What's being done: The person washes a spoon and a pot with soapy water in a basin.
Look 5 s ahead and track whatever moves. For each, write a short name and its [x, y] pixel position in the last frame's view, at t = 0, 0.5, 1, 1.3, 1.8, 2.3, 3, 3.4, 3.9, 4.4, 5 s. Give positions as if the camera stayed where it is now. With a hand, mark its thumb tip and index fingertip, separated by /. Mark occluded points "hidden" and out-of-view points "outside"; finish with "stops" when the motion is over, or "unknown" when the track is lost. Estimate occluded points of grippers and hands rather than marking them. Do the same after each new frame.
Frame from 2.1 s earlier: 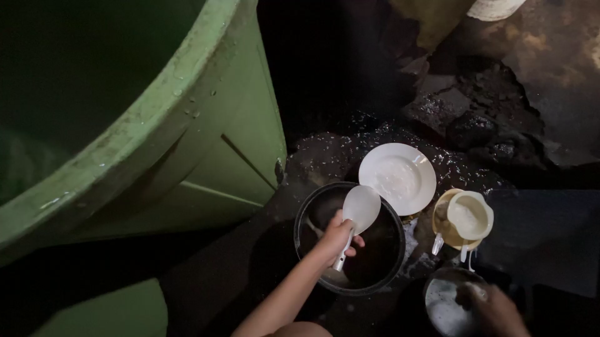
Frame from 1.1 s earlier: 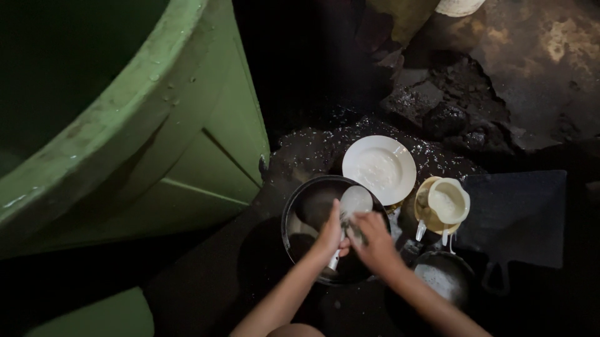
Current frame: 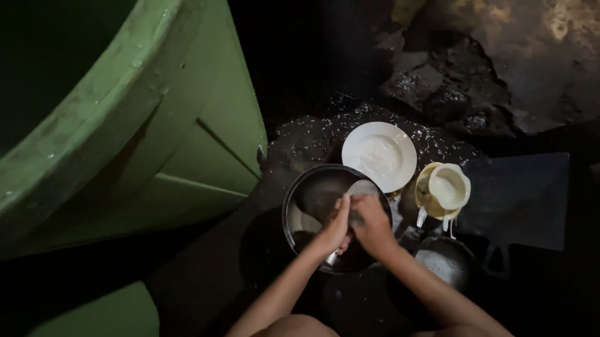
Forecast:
white plastic rice spoon: [354, 208] [355, 210] [353, 207] [354, 207] [357, 215] [356, 215] [357, 209] [358, 207] [357, 217] [342, 205] [362, 205]
green scouring sponge: [356, 216] [376, 198] [358, 229] [364, 220] [363, 216] [368, 206] [369, 210] [367, 221] [376, 208] [394, 215] [382, 210]
left hand: [344, 197]/[356, 204] [342, 198]/[352, 205] [340, 200]/[350, 207] [344, 201]/[353, 205] [347, 203]/[356, 206] [358, 207]/[352, 200] [357, 208]/[355, 209] [358, 208]/[353, 210] [372, 237]/[357, 213] [333, 196]/[346, 193] [359, 226]/[368, 214]
right hand: [355, 218]/[352, 203] [378, 204]/[373, 189] [355, 230]/[355, 219] [360, 222]/[363, 212] [366, 219]/[364, 206] [367, 208]/[374, 194] [371, 219]/[374, 202] [365, 226]/[367, 211] [375, 209]/[379, 193] [400, 200]/[393, 199] [378, 210]/[375, 194]

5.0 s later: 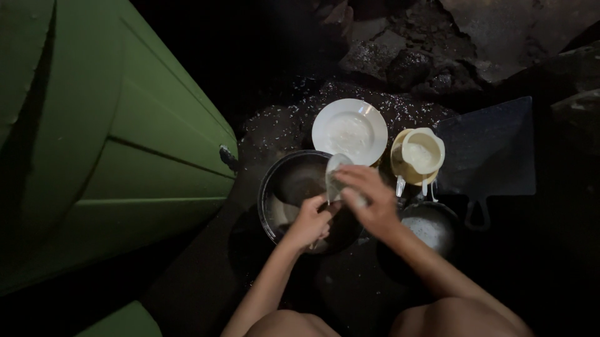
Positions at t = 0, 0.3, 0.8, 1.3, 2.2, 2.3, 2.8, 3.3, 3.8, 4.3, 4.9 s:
white plastic rice spoon: [334, 187] [336, 194] [339, 182] [339, 182] [325, 189] [325, 184] [333, 186] [336, 195] [340, 189] [347, 195] [349, 186]
green scouring sponge: [349, 190] [349, 190] [336, 207] [341, 194] [345, 173] [342, 194] [383, 168] [351, 177] [353, 189] [361, 166] [362, 174]
left hand: [334, 210]/[342, 195] [341, 214]/[348, 211] [337, 215]/[337, 215] [335, 218]/[343, 206] [318, 191]/[332, 197] [315, 189]/[326, 197] [325, 193]/[338, 196] [335, 203]/[341, 216] [341, 202]/[346, 215] [347, 213]/[342, 225] [347, 210]/[346, 211]
right hand: [345, 191]/[339, 176] [344, 185]/[338, 169] [326, 201]/[317, 191] [328, 189]/[322, 174] [346, 170]/[338, 158] [335, 192]/[328, 176] [383, 146]/[368, 145] [343, 174]/[336, 151] [342, 182]/[348, 178] [357, 152]/[341, 149] [361, 147]/[346, 154]

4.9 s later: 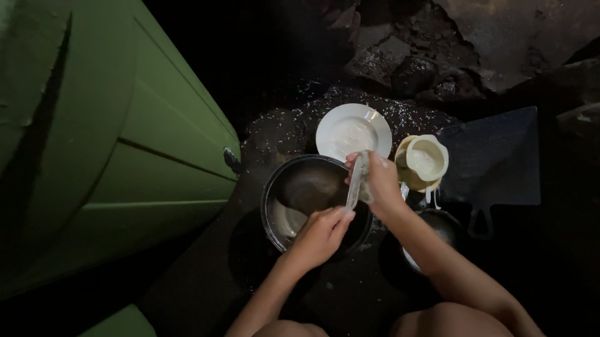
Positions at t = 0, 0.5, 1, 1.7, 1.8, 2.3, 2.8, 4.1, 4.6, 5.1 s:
white plastic rice spoon: [353, 192] [342, 183] [340, 178] [318, 178] [313, 174] [315, 170] [304, 165] [307, 165] [289, 160] [331, 168]
green scouring sponge: [366, 180] [359, 165] [333, 202] [356, 201] [372, 190] [337, 188] [326, 217] [328, 188] [344, 210] [343, 190]
left hand: [351, 215]/[349, 216] [339, 199]/[338, 219] [305, 186]/[342, 213] [296, 176]/[323, 193] [301, 177]/[323, 183] [312, 180]/[328, 178] [298, 176]/[313, 168] [305, 178]/[320, 180] [281, 171]/[294, 163] [318, 175]/[296, 155]
right hand: [366, 152]/[350, 159] [363, 147]/[354, 133] [329, 191]/[321, 164] [355, 183]/[333, 180] [392, 159]/[364, 161] [328, 188]/[329, 179] [319, 210]/[322, 205] [318, 180]/[321, 180] [334, 206]/[331, 207] [325, 182]/[323, 184]

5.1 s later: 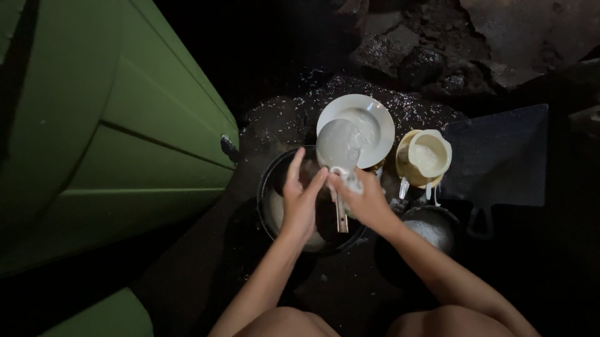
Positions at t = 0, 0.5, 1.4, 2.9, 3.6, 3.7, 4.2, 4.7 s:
white plastic rice spoon: [338, 164] [300, 173] [315, 180] [297, 173] [340, 199] [344, 204] stops
green scouring sponge: [350, 187] [329, 211] [325, 185] [348, 241] [355, 186] [363, 172] [370, 188] [366, 190]
left hand: [325, 171]/[303, 149] [295, 151]/[288, 128] [297, 159]/[322, 147] [266, 146]/[292, 134] [329, 172]/[330, 175] [333, 176]/[333, 182] stops
right hand: [332, 178]/[329, 180] [329, 209]/[328, 196] [319, 193]/[313, 175] [332, 230]/[331, 239] [346, 189]/[348, 179] [355, 176]/[359, 170] [354, 177]/[363, 185] [354, 178]/[358, 184]

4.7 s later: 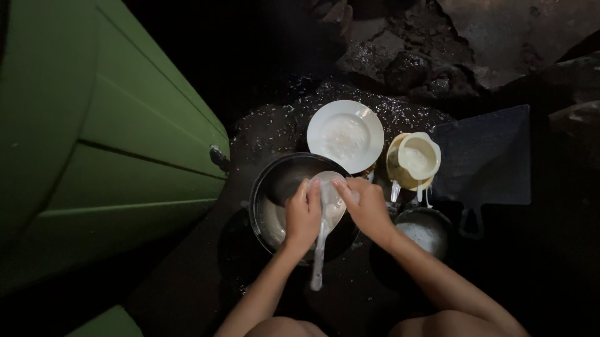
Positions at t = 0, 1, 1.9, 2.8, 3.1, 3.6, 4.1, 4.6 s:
white plastic rice spoon: [327, 212] [315, 196] [331, 207] [341, 217] [329, 201] [329, 203] [339, 197] [332, 202]
green scouring sponge: [351, 195] [346, 197] [352, 181] [375, 171] [384, 179] [345, 188] [353, 166] [344, 169]
left hand: [317, 182]/[316, 191] [311, 185]/[313, 183] [332, 199]/[334, 200] [338, 208]/[346, 200] [315, 185]/[337, 193] [332, 201]/[327, 173] [333, 194]/[340, 200] [314, 186]/[338, 204]
right hand: [337, 184]/[343, 189] [354, 196]/[348, 188] [352, 186]/[353, 177] [365, 174]/[360, 169] [397, 155]/[382, 159] [337, 185]/[343, 175] [362, 159]/[354, 138] [345, 173]/[339, 151]

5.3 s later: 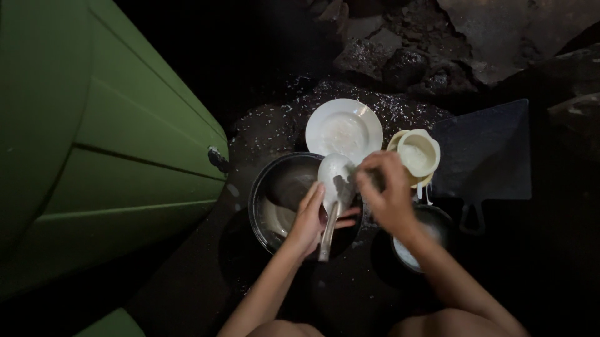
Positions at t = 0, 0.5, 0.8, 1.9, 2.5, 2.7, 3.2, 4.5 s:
white plastic rice spoon: [336, 191] [337, 172] [327, 178] [320, 180] [344, 195] [344, 193] [366, 190] [389, 162]
green scouring sponge: [371, 180] [350, 189] [357, 187] [330, 228] [353, 164] [343, 191] [364, 161] [396, 190]
left hand: [320, 184]/[338, 179] [319, 177]/[339, 182] [315, 175]/[328, 167] [305, 176]/[312, 172] [336, 197]/[341, 190] [336, 195]/[342, 188] [353, 206]/[354, 195] [389, 206]/[387, 181]
right hand: [365, 172]/[368, 163] [335, 187]/[339, 182] [352, 185]/[355, 178] [323, 230]/[327, 223] [356, 157]/[348, 141] [334, 183]/[326, 168] [377, 154]/[359, 160] [392, 167]/[382, 173]

